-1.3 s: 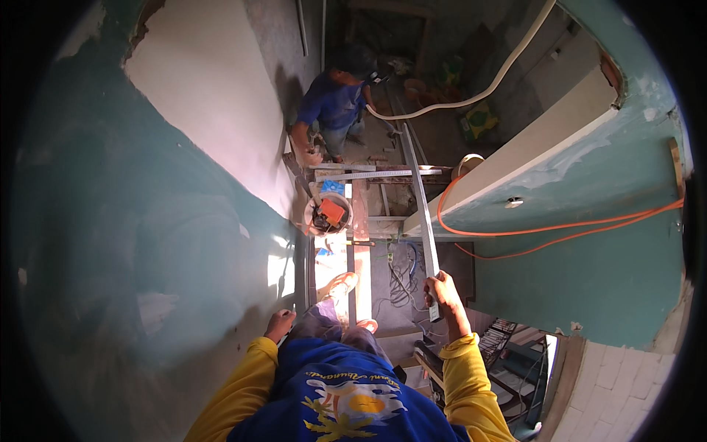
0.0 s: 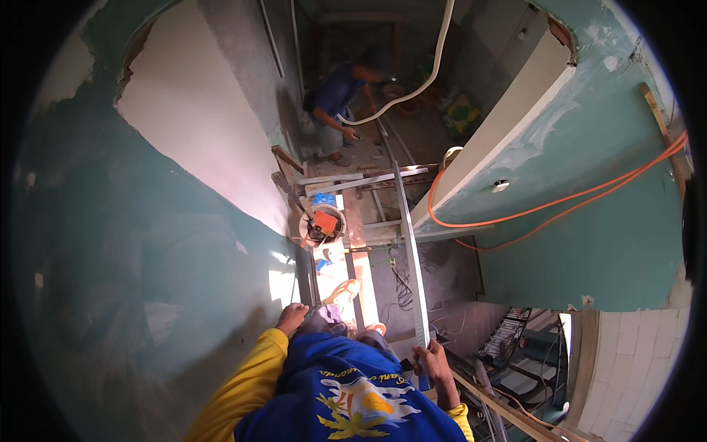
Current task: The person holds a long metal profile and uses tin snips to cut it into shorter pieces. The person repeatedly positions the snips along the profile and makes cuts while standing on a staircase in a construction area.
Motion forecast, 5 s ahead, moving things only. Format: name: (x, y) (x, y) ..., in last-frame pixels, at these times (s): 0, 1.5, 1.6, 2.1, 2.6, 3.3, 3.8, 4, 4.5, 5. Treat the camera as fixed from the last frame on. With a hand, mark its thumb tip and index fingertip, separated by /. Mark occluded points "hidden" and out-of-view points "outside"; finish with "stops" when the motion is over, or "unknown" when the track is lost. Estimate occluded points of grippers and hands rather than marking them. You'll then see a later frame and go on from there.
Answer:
long silver metal profile: (412, 252) (405, 251) (409, 255) (408, 283) (410, 287) (409, 283) (408, 286) (409, 287) (405, 287) (399, 276)
left hand: (307, 306)/(305, 308) (360, 283)/(358, 282) (379, 283)/(380, 274) (476, 331)/(501, 291) (442, 345)/(463, 320) (395, 309)/(394, 302) (398, 312)/(399, 303) (397, 312)/(398, 303) (393, 313)/(395, 303) (400, 302)/(390, 312)
right hand: (415, 348)/(417, 349) (418, 358)/(419, 360) (420, 363)/(422, 366) (412, 377)/(411, 381) (409, 374)/(406, 376) (426, 331)/(410, 329) (423, 331)/(409, 328) (422, 332)/(408, 328) (420, 331)/(405, 327) (414, 314)/(400, 311)

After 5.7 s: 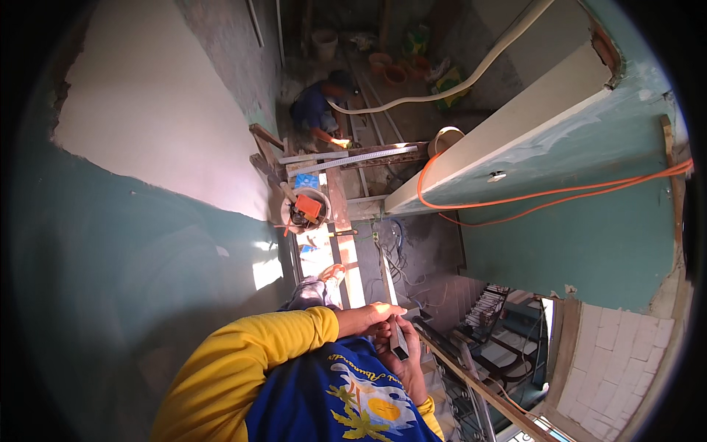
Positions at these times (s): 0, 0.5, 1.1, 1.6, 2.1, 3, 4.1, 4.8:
long silver metal profile: (391, 293) (389, 298) (363, 300) (355, 297) (357, 293) (354, 295) (407, 326) (514, 352)
tin snips with orange and black handles: hidden hidden hidden (310, 215) (304, 215) (358, 271) (425, 369) (434, 441)
left hand: (406, 309)/(396, 323) (397, 319)/(396, 322) (373, 319)/(371, 316) (364, 315)/(362, 313) (368, 316)/(366, 312) (363, 314)/(363, 317) (400, 352)/(400, 339) (483, 378)/(489, 362)
right hand: (398, 317)/(390, 319) (415, 341)/(401, 344) (394, 369)/(394, 370) (328, 233)/(332, 228) (309, 219)/(318, 222) (369, 292)/(366, 290) (400, 389)/(408, 372) (413, 438)/(421, 432)

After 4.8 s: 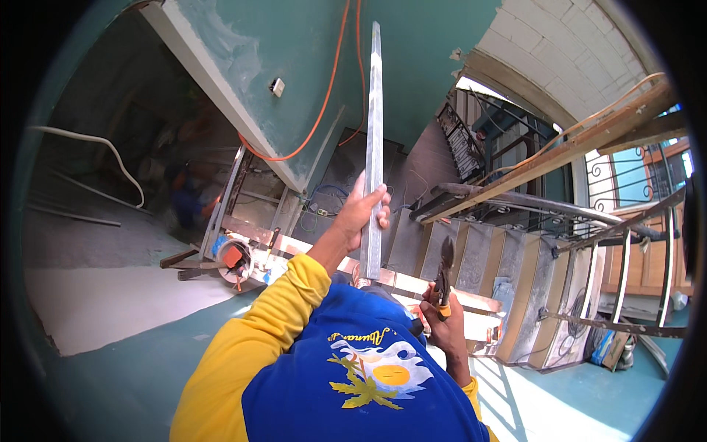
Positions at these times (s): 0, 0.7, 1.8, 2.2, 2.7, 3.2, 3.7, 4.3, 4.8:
long silver metal profile: (374, 138) (413, 76) (403, 79) (400, 81) (397, 81) (392, 80) (387, 80) (386, 78) (372, 73)
tin snips with orange and black handles: (442, 285) (421, 274) (410, 271) (410, 269) (410, 267) (412, 262) (402, 265) (397, 270) (394, 269)
left hand: (384, 187)/(379, 172) (438, 117)/(406, 88) (422, 119)/(394, 81) (419, 120)/(391, 82) (419, 120)/(389, 85) (411, 119)/(383, 83) (407, 126)/(377, 89) (405, 119)/(375, 82) (395, 112)/(366, 79)
right hand: (422, 305)/(430, 291) (401, 305)/(411, 287) (392, 301)/(399, 297) (391, 301)/(403, 285) (390, 295)/(401, 285) (403, 292)/(419, 289) (390, 296)/(401, 300) (384, 312)/(387, 289) (383, 319)/(382, 289)

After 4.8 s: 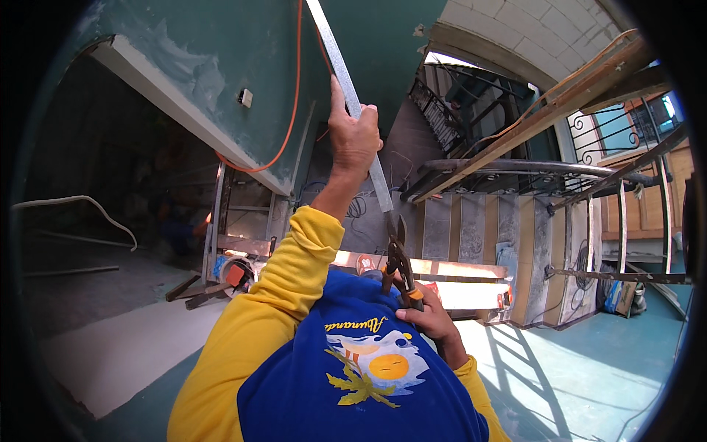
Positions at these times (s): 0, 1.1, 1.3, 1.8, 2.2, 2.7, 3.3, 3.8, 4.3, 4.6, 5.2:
left hand: (372, 109)/(336, 79) (361, 108)/(325, 82) (361, 106)/(325, 81) (360, 109)/(327, 86) (357, 111)/(321, 82) (355, 112)/(318, 81) (358, 115)/(324, 83) stops
right hand: (398, 315)/(391, 285) (393, 307)/(399, 275) (392, 306)/(397, 272) (392, 302)/(398, 271) (392, 302)/(396, 279) (390, 301)/(395, 276) (390, 303)/(394, 279) (388, 301)/(392, 280) (387, 299)/(392, 279) (387, 298)/(395, 276) (385, 294)/(399, 272)

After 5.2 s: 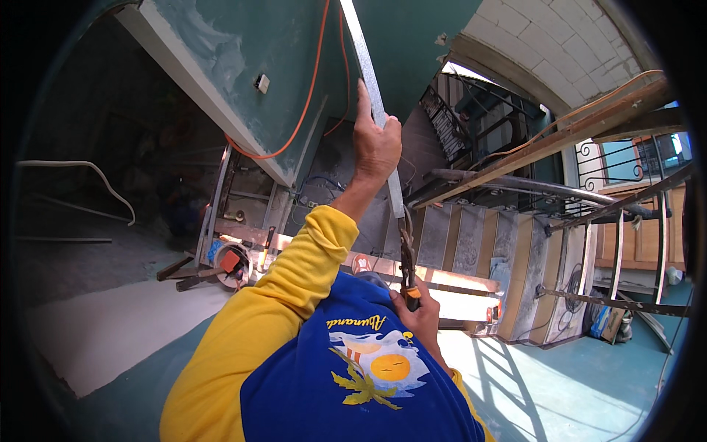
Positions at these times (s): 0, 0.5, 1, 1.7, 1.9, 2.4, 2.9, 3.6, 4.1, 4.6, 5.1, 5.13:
tin snips with orange and black handles: (408, 260) (405, 272) (408, 271) (402, 265) (403, 264) (402, 263) (403, 262) (409, 264) (420, 270) (412, 278) (405, 267) (405, 267)
left hand: (390, 115)/(359, 81) (392, 102)/(372, 76) (390, 105)/(380, 78) (384, 103)/(390, 88) (383, 103)/(387, 87) (383, 108)/(385, 86) (383, 110)/(371, 74) (390, 107)/(377, 111) (407, 114)/(392, 116) (405, 96)/(393, 79) (388, 96)/(381, 79) (387, 96)/(380, 79)
right hand: (391, 296)/(405, 274) (395, 309)/(399, 281) (401, 309)/(398, 290) (394, 302)/(393, 288) (394, 300)/(394, 290) (391, 300)/(395, 287) (390, 296)/(394, 284) (411, 302)/(427, 267) (415, 302)/(427, 296) (403, 314)/(412, 300) (401, 304)/(405, 293) (402, 304)/(406, 294)

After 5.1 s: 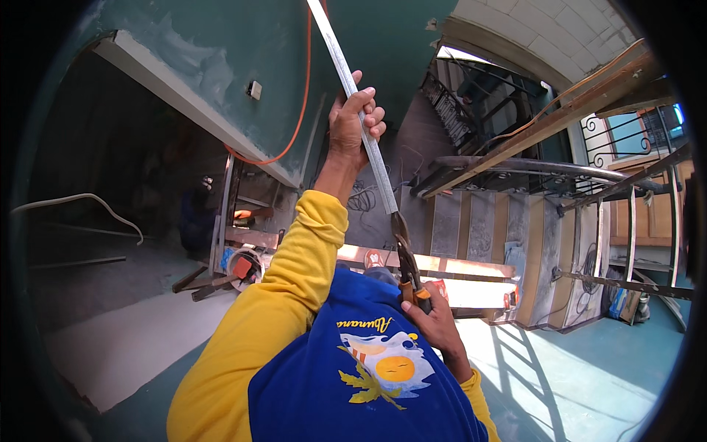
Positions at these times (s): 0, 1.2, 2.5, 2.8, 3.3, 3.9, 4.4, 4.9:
long silver metal profile: (342, 69) (343, 74) (345, 79) (346, 78) (327, 69) (321, 81) (338, 95) (356, 101)
tin snips with orange and black handles: (407, 265) (411, 257) (409, 261) (406, 262) (413, 275) (397, 281) (415, 287) (419, 284)
left hand: (368, 91)/(362, 74) (368, 91)/(360, 72) (371, 100)/(362, 78) (370, 101)/(363, 80) (330, 84)/(356, 61) (301, 101)/(347, 67) (351, 114)/(378, 96) (374, 118)/(392, 97)
right hand: (404, 304)/(409, 292) (404, 293)/(415, 284) (401, 295)/(407, 277) (395, 295)/(404, 277) (404, 307)/(420, 275) (395, 316)/(413, 275) (408, 325)/(419, 291) (414, 323)/(421, 296)

